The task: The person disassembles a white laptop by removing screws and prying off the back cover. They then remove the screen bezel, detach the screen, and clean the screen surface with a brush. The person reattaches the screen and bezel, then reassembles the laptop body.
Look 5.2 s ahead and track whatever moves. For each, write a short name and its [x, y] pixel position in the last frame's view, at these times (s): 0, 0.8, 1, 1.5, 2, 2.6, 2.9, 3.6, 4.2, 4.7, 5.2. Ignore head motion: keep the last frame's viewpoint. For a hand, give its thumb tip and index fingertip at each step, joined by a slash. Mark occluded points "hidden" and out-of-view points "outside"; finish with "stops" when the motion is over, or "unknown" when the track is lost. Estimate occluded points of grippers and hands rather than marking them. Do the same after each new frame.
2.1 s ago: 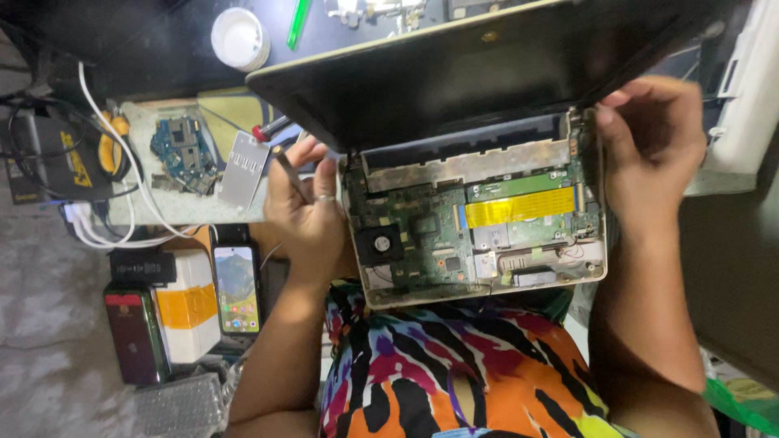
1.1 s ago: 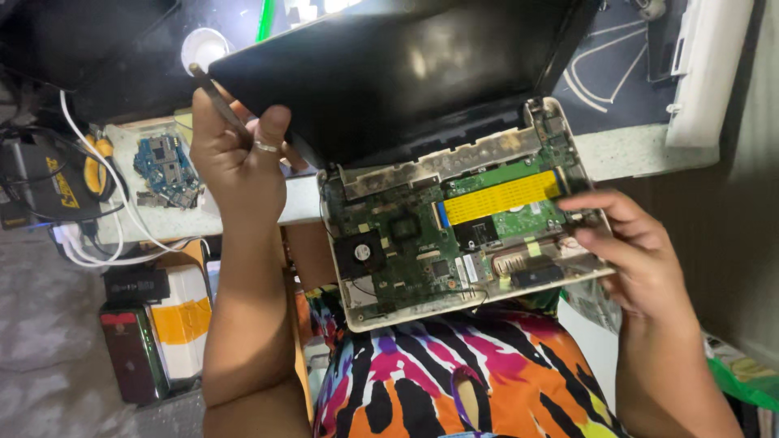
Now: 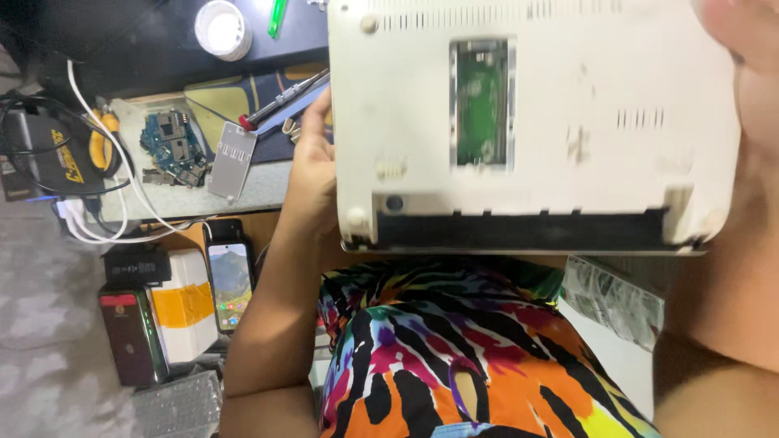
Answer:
white laptop: [529, 122] [522, 71] [516, 70] [513, 88] [520, 89] [483, 92] [470, 96] [456, 98] [460, 92] [456, 91] [452, 99]
metal craft knife with brass end: [301, 117] [293, 156] [310, 172] [310, 205] [65, 311] [355, 325] [451, 267] [546, 259] [625, 317] [603, 309] [542, 284]
left hand: [373, 151]/[361, 107] [333, 166]/[331, 150] [341, 176]/[341, 166] [334, 200]/[327, 179] [89, 316]/[165, 272] [427, 296]/[404, 277] [513, 254]/[508, 235] [605, 251]/[619, 226] [639, 283]/[624, 304] [586, 266]/[602, 286] [607, 269]/[620, 248]
right hand: [681, 176]/[709, 126] [764, 159]/[725, 90] [771, 170]/[697, 95] [726, 177]/[681, 105] [722, 164]/[682, 95] [704, 184]/[689, 116] [723, 194]/[673, 136] [708, 190]/[650, 128] [674, 189]/[652, 126] [654, 194]/[647, 129] [623, 197]/[645, 136]

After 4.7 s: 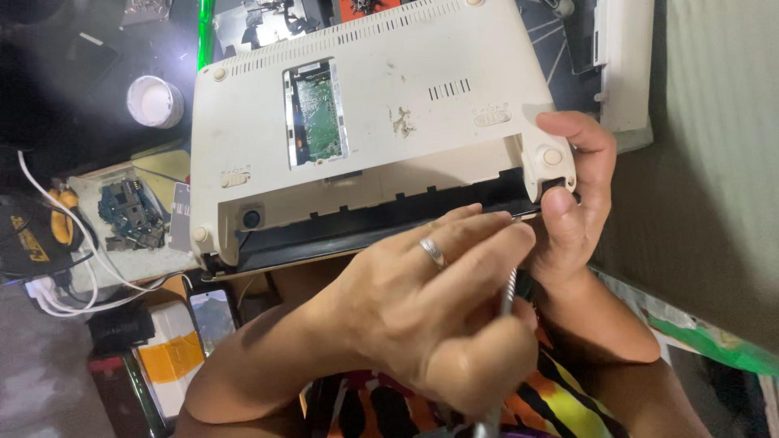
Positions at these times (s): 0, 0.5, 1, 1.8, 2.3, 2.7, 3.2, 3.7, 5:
metal craft knife with brass end: [504, 316] [446, 302] [477, 331] [429, 334] [473, 328] [429, 333] [454, 327] [381, 319] [277, 357]
left hand: [491, 278]/[496, 296] [509, 277]/[494, 263] [507, 286]/[498, 288] [463, 302]/[467, 280] [487, 281]/[462, 316] [469, 286]/[460, 277] [451, 281]/[439, 308] [433, 288]/[426, 269] [347, 307]/[322, 287]
right hand: [559, 198]/[553, 136] [537, 203]/[553, 143] [553, 203]/[556, 142] [552, 190]/[549, 153] [517, 225]/[512, 185] [506, 217]/[489, 192] [501, 217]/[489, 185] [495, 222]/[478, 199] [481, 216]/[477, 197]

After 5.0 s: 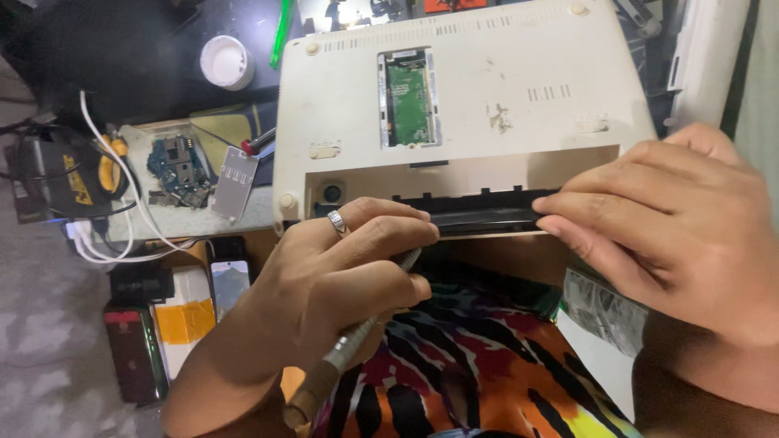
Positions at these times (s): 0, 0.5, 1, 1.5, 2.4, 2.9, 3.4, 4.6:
white laptop: [460, 116] [468, 120] [480, 129] [487, 127] [492, 126] [473, 126] [465, 114] [441, 127]
metal craft knife with brass end: [359, 331] [267, 359] [302, 375] [235, 371] [35, 320] [259, 155] [228, 149] [144, 357]
left hand: [427, 293]/[414, 269] [349, 312]/[333, 306] [336, 325]/[312, 328] [311, 336]/[282, 320] [177, 260]/[176, 243] [298, 172]/[304, 139] [288, 168]/[278, 112] [225, 246]/[237, 244]
right hand: [555, 225]/[556, 205] [570, 223]/[565, 199] [579, 232]/[571, 205] [585, 227]/[583, 204] [592, 227]/[588, 204] [588, 225]/[586, 204] [589, 217]/[588, 193] [422, 247]/[405, 219]

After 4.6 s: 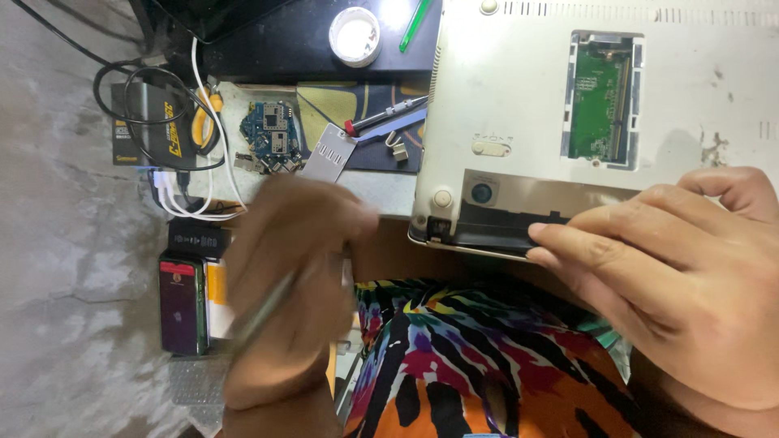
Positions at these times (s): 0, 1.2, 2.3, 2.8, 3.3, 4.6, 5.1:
white laptop: [615, 134] [607, 131] [603, 130] [598, 127] [593, 133] stops
metal craft knife with brass end: [268, 310] [328, 335] [368, 336] [437, 309] [449, 342] [410, 323] [422, 325]
left hand: [370, 212]/[368, 212] [429, 307]/[409, 271] [418, 302]/[429, 270] [438, 309]/[439, 300] [482, 318]/[490, 320] [446, 306]/[400, 313] [454, 298]/[414, 316]
right hand: [545, 258]/[540, 224] [543, 257]/[549, 232] [534, 252]/[545, 231] [536, 256]/[545, 230] [531, 262]/[537, 237] [544, 294]/[541, 263] [537, 279]/[540, 249]

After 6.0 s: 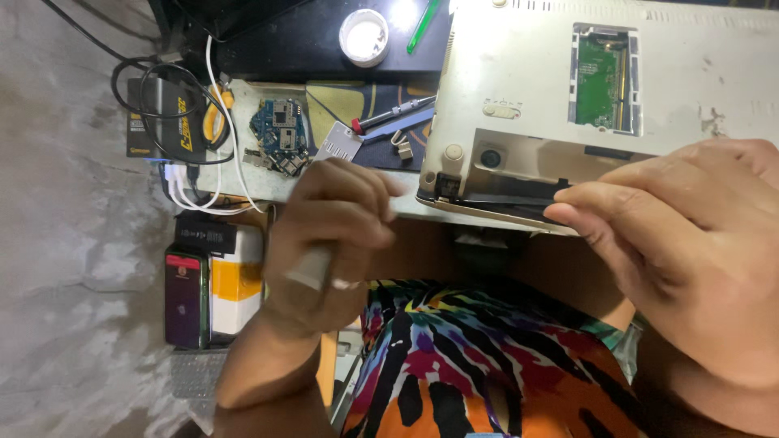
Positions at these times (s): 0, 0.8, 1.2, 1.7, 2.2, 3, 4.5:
white laptop: [615, 109] [663, 113] [643, 117] [629, 128] [612, 139] [615, 141] [598, 145]
metal craft knife with brass end: [316, 262] [546, 242] [679, 301] [702, 336] [722, 360] [742, 382] [730, 351]
left hand: [397, 229]/[390, 218] [533, 202]/[554, 180] [662, 232]/[649, 225] [666, 259]/[672, 246] [672, 291]/[682, 271] [689, 300]/[690, 291] [685, 287]/[677, 272]
right hand: [555, 209]/[572, 199] [778, 259]/outside [765, 284]/outside [759, 295]/outside [743, 324]/outside [731, 325]/outside [769, 284]/outside

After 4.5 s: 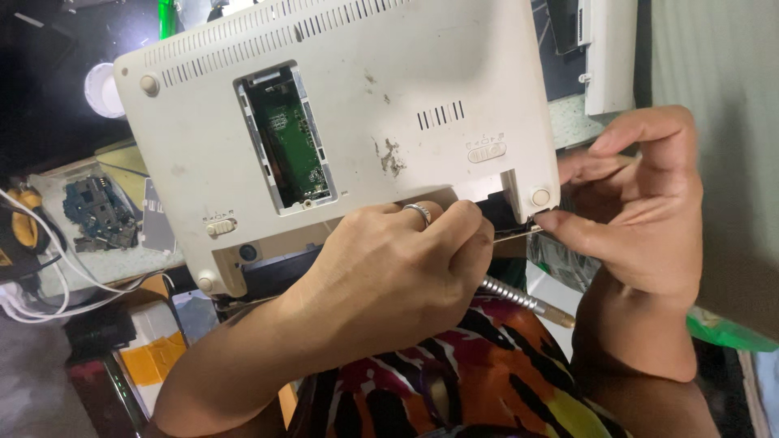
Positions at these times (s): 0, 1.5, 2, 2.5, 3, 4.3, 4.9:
white laptop: [347, 144] [334, 145] [376, 244] [421, 264] [407, 241] [394, 207] [393, 210]
metal craft knife with brass end: [514, 296] [96, 278] [193, 416] [156, 241] [254, 249] [238, 211] [227, 195]
left hand: [465, 250]/[457, 237] [180, 260]/[129, 222] [160, 317]/[165, 243] [190, 248]/[212, 227] [299, 249]/[264, 206] [267, 200]/[247, 189] [258, 191]/[245, 180]
right hand: [544, 207]/[604, 138] [508, 215]/[550, 95] [548, 169]/[556, 110] [523, 206]/[503, 165] [470, 176]/[484, 178] [491, 127]/[502, 88] [491, 125]/[513, 82]

